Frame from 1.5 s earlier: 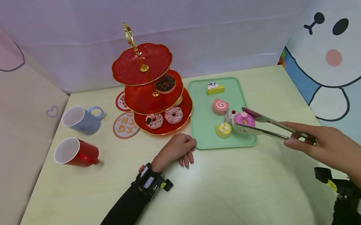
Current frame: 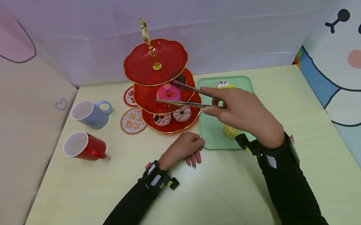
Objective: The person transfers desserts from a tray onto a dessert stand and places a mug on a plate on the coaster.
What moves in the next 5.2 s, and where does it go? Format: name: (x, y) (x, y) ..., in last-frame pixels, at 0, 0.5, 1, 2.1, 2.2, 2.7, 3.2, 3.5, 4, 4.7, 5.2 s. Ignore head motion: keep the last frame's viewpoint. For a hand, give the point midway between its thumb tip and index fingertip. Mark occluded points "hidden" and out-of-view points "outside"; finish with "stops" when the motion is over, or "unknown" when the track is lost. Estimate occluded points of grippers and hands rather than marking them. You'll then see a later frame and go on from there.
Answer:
metal serving tongs: (192, 97) (191, 96) (192, 96) (212, 94) (212, 94) (212, 94) (218, 94) (229, 92) (255, 98) (266, 96) (263, 104)
right hand: (202, 101) (202, 100) (203, 103) (221, 101) (221, 101) (222, 101) (225, 100) (238, 99) (264, 103) (276, 101) (273, 108)

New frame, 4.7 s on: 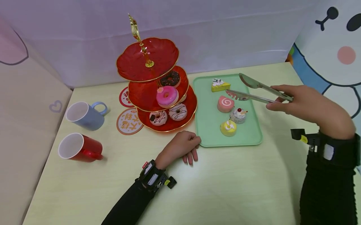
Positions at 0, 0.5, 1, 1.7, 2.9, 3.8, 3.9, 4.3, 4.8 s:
metal serving tongs: (261, 92) (258, 101) (245, 102) (243, 92) (172, 101) (165, 101) (165, 101) (169, 100) (179, 97)
pink swirl roll cake: (226, 104) (226, 104) (226, 103) (219, 90) (150, 97) (145, 96) stops
right hand: (270, 98) (267, 104) (255, 104) (254, 95) (186, 106) (177, 105) (176, 105) (180, 105) (190, 101)

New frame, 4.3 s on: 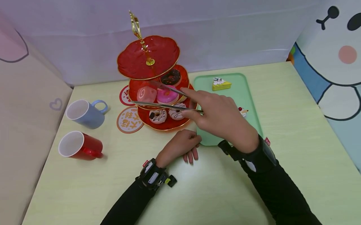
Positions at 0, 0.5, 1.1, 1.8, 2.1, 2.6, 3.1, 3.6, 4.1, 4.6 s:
metal serving tongs: (170, 98) (180, 95) (189, 94) (251, 74) (252, 75) (243, 80) (236, 86) (235, 87) (235, 81) (235, 69)
yellow layered cake slice: (221, 84) (221, 84) (221, 84) (221, 84) (221, 84) (221, 84) (221, 84) (220, 83) (219, 77) (216, 62)
right hand: (181, 103) (191, 100) (202, 100) (258, 81) (259, 79) (250, 83) (244, 90) (243, 91) (244, 86) (244, 75)

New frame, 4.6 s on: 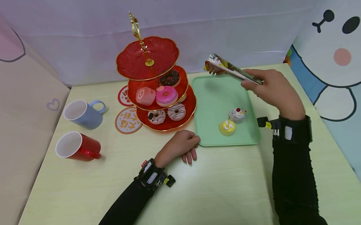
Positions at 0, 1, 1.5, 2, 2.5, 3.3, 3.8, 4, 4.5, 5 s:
metal serving tongs: (233, 70) (219, 59) (219, 58) (209, 57) (199, 52) (187, 53) (189, 53) (193, 51) (219, 63) (237, 74)
yellow layered cake slice: (215, 64) (194, 43) (193, 41) (182, 38) (173, 35) (164, 41) (162, 48) stops
right hand: (243, 76) (230, 69) (230, 68) (221, 67) (213, 63) (200, 59) (202, 60) (206, 59) (231, 71) (249, 85)

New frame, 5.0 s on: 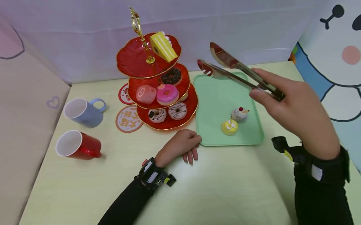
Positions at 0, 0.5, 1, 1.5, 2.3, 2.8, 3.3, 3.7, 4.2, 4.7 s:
metal serving tongs: (241, 73) (257, 96) (265, 109) (263, 113) (262, 114) (261, 109) (260, 96) (250, 87) (234, 71) (214, 55)
white cupcake with cherry: (239, 114) (239, 114) (239, 114) (239, 114) (239, 114) (241, 111) (237, 94) (224, 84) (203, 69) (179, 54)
right hand: (253, 84) (265, 102) (274, 112) (272, 115) (274, 117) (272, 113) (269, 101) (261, 93) (248, 78) (230, 64)

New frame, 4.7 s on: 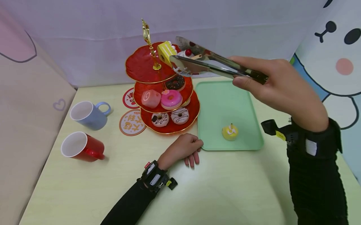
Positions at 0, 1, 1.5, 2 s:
metal serving tongs: (217, 63) (189, 63) (185, 65) (184, 64)
white cupcake with cherry: (187, 62) (162, 65) (160, 67) (160, 68)
right hand: (232, 72) (202, 67) (198, 69) (197, 69)

